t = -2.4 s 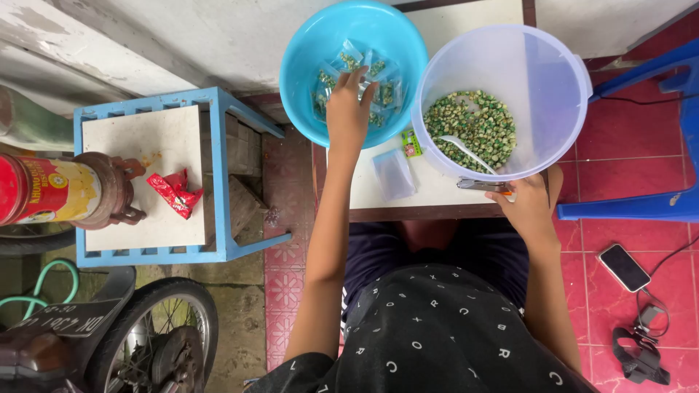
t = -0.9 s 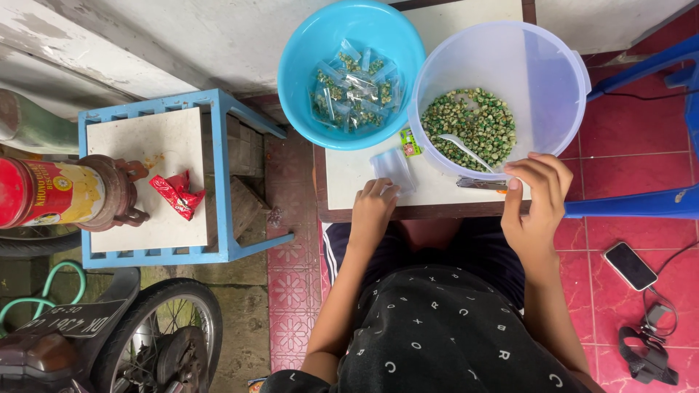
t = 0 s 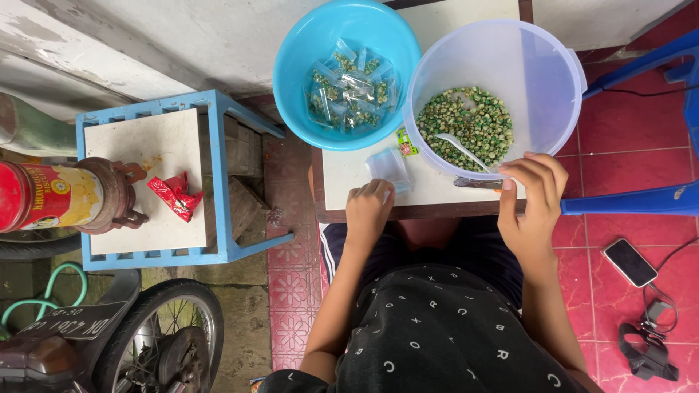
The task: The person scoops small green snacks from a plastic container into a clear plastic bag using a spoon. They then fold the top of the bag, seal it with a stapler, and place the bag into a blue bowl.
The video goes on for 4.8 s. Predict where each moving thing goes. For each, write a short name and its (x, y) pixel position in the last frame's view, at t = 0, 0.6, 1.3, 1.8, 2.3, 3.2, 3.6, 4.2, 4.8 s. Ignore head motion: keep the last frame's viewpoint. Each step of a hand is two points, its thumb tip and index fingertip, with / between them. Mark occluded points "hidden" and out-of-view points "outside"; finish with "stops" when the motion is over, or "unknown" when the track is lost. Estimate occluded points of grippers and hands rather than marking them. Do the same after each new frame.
small clear plastic bag: hidden (386, 170) (385, 177) (394, 190) (419, 218) (422, 212) (420, 208) (427, 217) (434, 230)
left hand: (391, 195)/(390, 192) (385, 186)/(383, 184) (370, 180)/(371, 174) (352, 196)/(352, 193) (389, 209)/(391, 197) (412, 203)/(413, 203) (407, 199)/(407, 202) (430, 219)/(426, 202) (418, 231)/(434, 207)
right hand: (508, 177)/(500, 169) (505, 179)/(497, 170) (525, 182)/(494, 184) (442, 209)/(446, 197) (445, 214)/(466, 194) (445, 213)/(456, 201) (443, 205)/(456, 203) (438, 225)/(436, 214) (440, 244)/(431, 224)

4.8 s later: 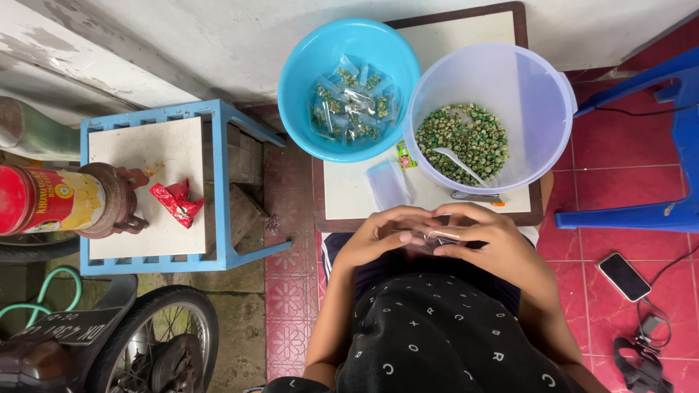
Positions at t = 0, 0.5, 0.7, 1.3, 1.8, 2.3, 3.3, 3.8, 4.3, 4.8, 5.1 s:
small clear plastic bag: (433, 237) (437, 248) (439, 245) (413, 222) (404, 215) (407, 211) (411, 209) (417, 209) (400, 206) (403, 208) (402, 199)
white plastic spoon: (459, 163) (459, 163) (459, 163) (458, 159) (470, 115) (459, 104) (451, 105) (442, 112) (449, 110) (466, 120) (481, 124)
left hand: (416, 238)/(433, 215) (426, 262)/(440, 244) (422, 260)/(439, 237) (411, 242)/(406, 204) (402, 233)/(394, 198) (406, 229)/(399, 197) (408, 226)/(402, 195) (414, 225)/(408, 195) (400, 222)/(391, 192) (404, 228)/(391, 194) (405, 222)/(391, 189)
right hand: (438, 250)/(430, 231) (443, 256)/(435, 250) (472, 249)/(458, 243) (444, 167)/(486, 155) (488, 116)/(479, 106) (467, 106)/(475, 97) (458, 105)/(465, 103) (449, 108)/(451, 112) (457, 108)/(456, 108) (481, 123)/(469, 119) (497, 121)/(488, 118)

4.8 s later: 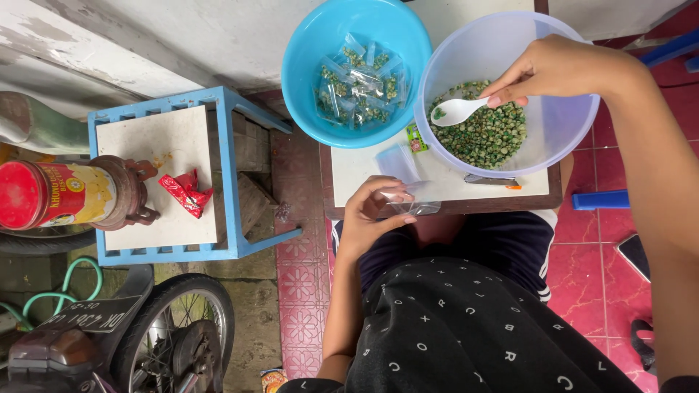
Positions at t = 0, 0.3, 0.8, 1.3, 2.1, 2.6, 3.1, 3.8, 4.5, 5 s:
small clear plastic bag: (411, 199) (410, 190) (409, 188) (403, 190) (420, 202) (435, 211) (444, 220) (425, 203) (416, 196) (420, 196)
white plastic spoon: (477, 104) (493, 107) (488, 147) (454, 154) (448, 195) (464, 200) (477, 210) (503, 192) (483, 95) (481, 117)
left hand: (413, 220)/(399, 185) (413, 213)/(398, 180) (414, 210)/(396, 178) (419, 203)/(399, 172) (417, 214)/(405, 168) (421, 219)/(427, 191) (431, 228)/(437, 207) (414, 211)/(418, 187) (403, 211)/(406, 184) (406, 208)/(412, 183)
right hand: (494, 106)/(481, 102) (511, 104)/(501, 101) (506, 143)/(492, 144) (495, 134)/(477, 149) (474, 186)/(457, 193) (487, 197)/(469, 206) (500, 199)/(487, 215) (533, 192)/(521, 195) (515, 86)/(499, 95) (515, 105)/(496, 114)

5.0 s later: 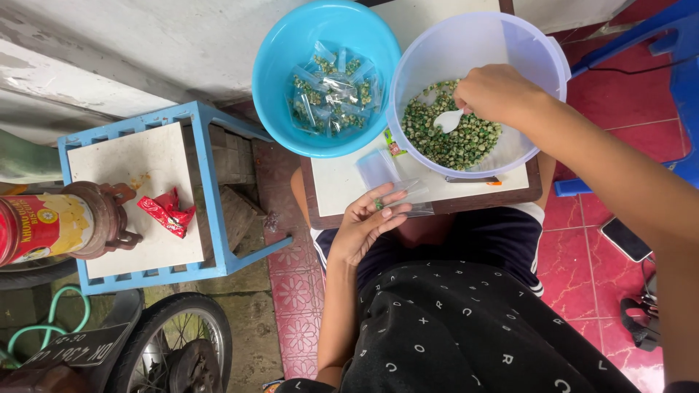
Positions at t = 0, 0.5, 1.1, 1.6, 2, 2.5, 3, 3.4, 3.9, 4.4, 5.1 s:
small clear plastic bag: (402, 200) (399, 198) (401, 201) (409, 199) (408, 198) (406, 196) (405, 197) (398, 198) (396, 186) (403, 185) (404, 186)
white plastic spoon: (457, 116) (450, 132) (444, 125) (442, 129) (441, 130) (457, 135) (452, 134) (451, 127) (483, 119) (483, 143) (447, 186)
left hand: (389, 213)/(393, 188) (386, 213)/(389, 187) (388, 214)/(391, 190) (396, 212)/(400, 187) (395, 211)/(399, 187) (394, 210)/(397, 186) (392, 211)/(395, 187) (385, 210)/(388, 187) (388, 209)/(387, 177) (380, 197)/(392, 173) (381, 194)/(395, 168)
right hand: (489, 102)/(471, 112) (471, 117)/(460, 127) (464, 104)/(448, 117) (457, 113)/(445, 121) (457, 114)/(444, 124) (467, 121)/(457, 131) (461, 122)/(450, 132) (459, 122)/(451, 125) (494, 115)/(490, 113) (497, 143)/(488, 140) (481, 178)/(474, 171)

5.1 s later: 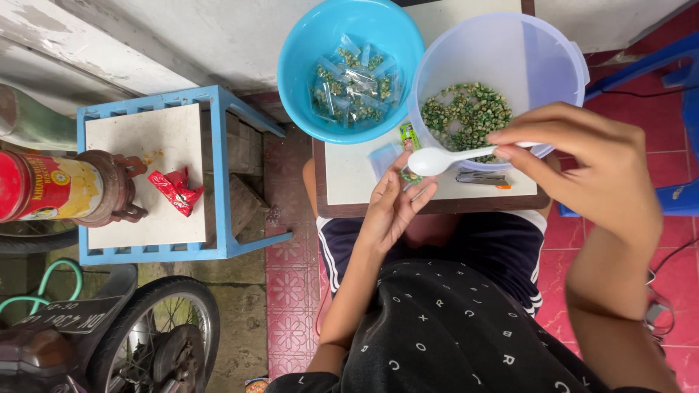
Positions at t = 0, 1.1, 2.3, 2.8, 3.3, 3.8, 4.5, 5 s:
small clear plastic bag: (417, 170) (428, 172) (406, 166) (400, 172) (395, 175) (392, 180) (396, 173) (403, 162)
white plastic spoon: (466, 155) (484, 177) (466, 134) (460, 135) (458, 132) (453, 131) (476, 100) (492, 89)
left hand: (394, 175)/(410, 154) (406, 172)/(427, 152) (380, 161)/(399, 144) (373, 167)/(392, 150) (368, 171)/(387, 155) (369, 173)/(387, 158) (373, 169)/(389, 154) (377, 163)/(394, 147)
right hand: (501, 149)/(495, 140) (544, 188)/(533, 183) (469, 124)/(464, 124) (461, 132)/(453, 131) (465, 121)/(455, 119) (467, 125)/(454, 119) (513, 65)/(503, 80) (544, 50)/(531, 64)

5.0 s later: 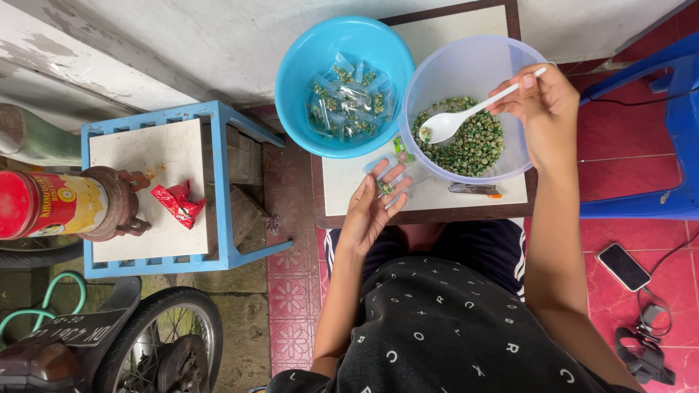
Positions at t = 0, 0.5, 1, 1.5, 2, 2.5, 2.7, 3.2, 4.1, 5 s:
small clear plastic bag: (398, 177) (399, 169) (400, 169) (396, 168) (393, 177) (375, 168) (347, 164) (371, 168) (385, 170) (391, 166)
white plastic spoon: (478, 108) (483, 109) (452, 131) (469, 113) (450, 117) (452, 141) (451, 146) (459, 134) (477, 113) (473, 112)
left hand: (372, 179)/(388, 162) (372, 176)/(388, 159) (374, 176)/(390, 160) (375, 177)/(388, 160) (376, 184)/(388, 165) (359, 172)/(369, 153) (331, 173)/(338, 154) (353, 171)/(366, 154) (382, 188)/(381, 160) (383, 182)/(385, 156)
right hand: (525, 73)/(513, 85) (530, 75)/(519, 86) (492, 108)/(484, 110) (525, 99)/(517, 104) (473, 101)/(460, 108) (491, 133)/(456, 140) (481, 133)/(455, 141) (484, 100)/(473, 116) (527, 71)/(510, 89) (529, 69)/(508, 88)

